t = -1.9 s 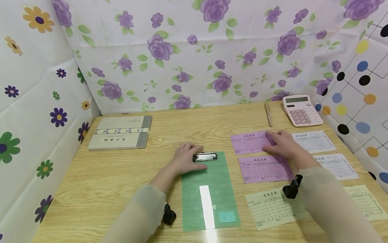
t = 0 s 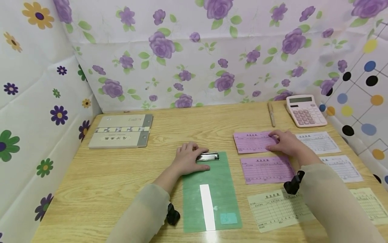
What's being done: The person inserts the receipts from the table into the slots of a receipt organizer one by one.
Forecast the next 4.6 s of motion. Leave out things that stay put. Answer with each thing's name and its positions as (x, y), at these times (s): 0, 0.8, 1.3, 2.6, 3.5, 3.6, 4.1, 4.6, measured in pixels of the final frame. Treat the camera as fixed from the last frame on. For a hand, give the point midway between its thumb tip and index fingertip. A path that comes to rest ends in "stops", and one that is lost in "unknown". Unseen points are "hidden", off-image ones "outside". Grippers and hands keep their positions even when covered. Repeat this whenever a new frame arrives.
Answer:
purple paper receipt: (256, 142) (257, 141) (257, 139) (249, 146) (235, 173) (233, 175) (219, 180) (211, 181)
right hand: (263, 141) (264, 139) (263, 137) (258, 140) (240, 161) (238, 162) (226, 168) (220, 170)

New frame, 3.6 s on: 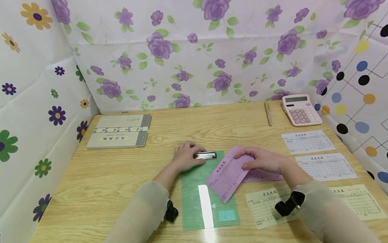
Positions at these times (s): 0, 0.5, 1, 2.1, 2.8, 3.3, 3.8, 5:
purple paper receipt: (230, 173) (217, 178) (210, 180) (204, 175) (202, 169) (202, 170) (203, 170) (205, 169)
purple paper receipt: (264, 175) (264, 175) (264, 175) (264, 175) (264, 175) (264, 175) (264, 175) (267, 168)
right hand: (235, 161) (224, 167) (218, 169) (214, 169) (212, 165) (211, 165) (211, 165) (265, 162)

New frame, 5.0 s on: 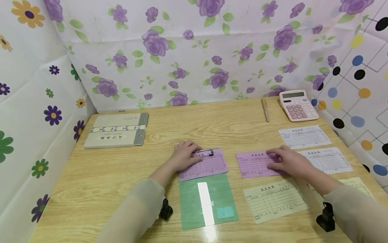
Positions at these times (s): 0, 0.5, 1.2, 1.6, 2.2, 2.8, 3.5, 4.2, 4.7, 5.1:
right hand: (262, 158) (270, 158) (270, 158) (270, 158) (270, 158) (270, 157) stops

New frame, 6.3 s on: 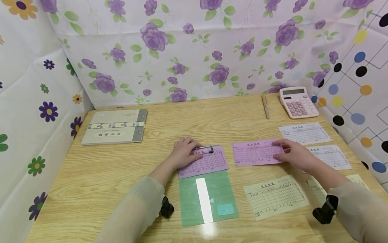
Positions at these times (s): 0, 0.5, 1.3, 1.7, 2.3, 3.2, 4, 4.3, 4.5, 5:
purple paper receipt: (258, 153) (255, 152) (250, 150) (240, 158) (219, 169) (207, 172) stops
right hand: (268, 148) (263, 145) (259, 142) (247, 149) (227, 159) (217, 160) stops

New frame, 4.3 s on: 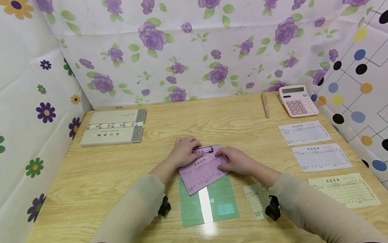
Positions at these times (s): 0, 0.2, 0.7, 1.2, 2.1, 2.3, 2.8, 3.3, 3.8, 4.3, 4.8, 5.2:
purple paper receipt: (204, 171) (204, 170) (203, 172) (204, 173) (203, 171) (202, 170) (201, 168) (201, 171) (201, 167) stops
right hand: (213, 161) (213, 161) (213, 162) (214, 163) (213, 160) (213, 160) (211, 158) (211, 160) (211, 156) (211, 153) stops

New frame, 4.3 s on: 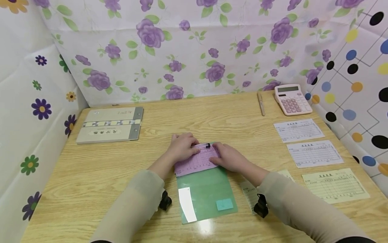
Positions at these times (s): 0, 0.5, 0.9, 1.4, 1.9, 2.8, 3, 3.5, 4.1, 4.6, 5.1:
pale yellow paper receipt: (250, 196) (250, 196) (250, 196) (250, 196) (250, 196) (250, 196) (250, 196) (273, 186) (269, 174) (263, 170) (263, 168)
right hand: (209, 151) (209, 151) (207, 151) (207, 151) (222, 149) (252, 159) (257, 162) (262, 166) (269, 163) stops

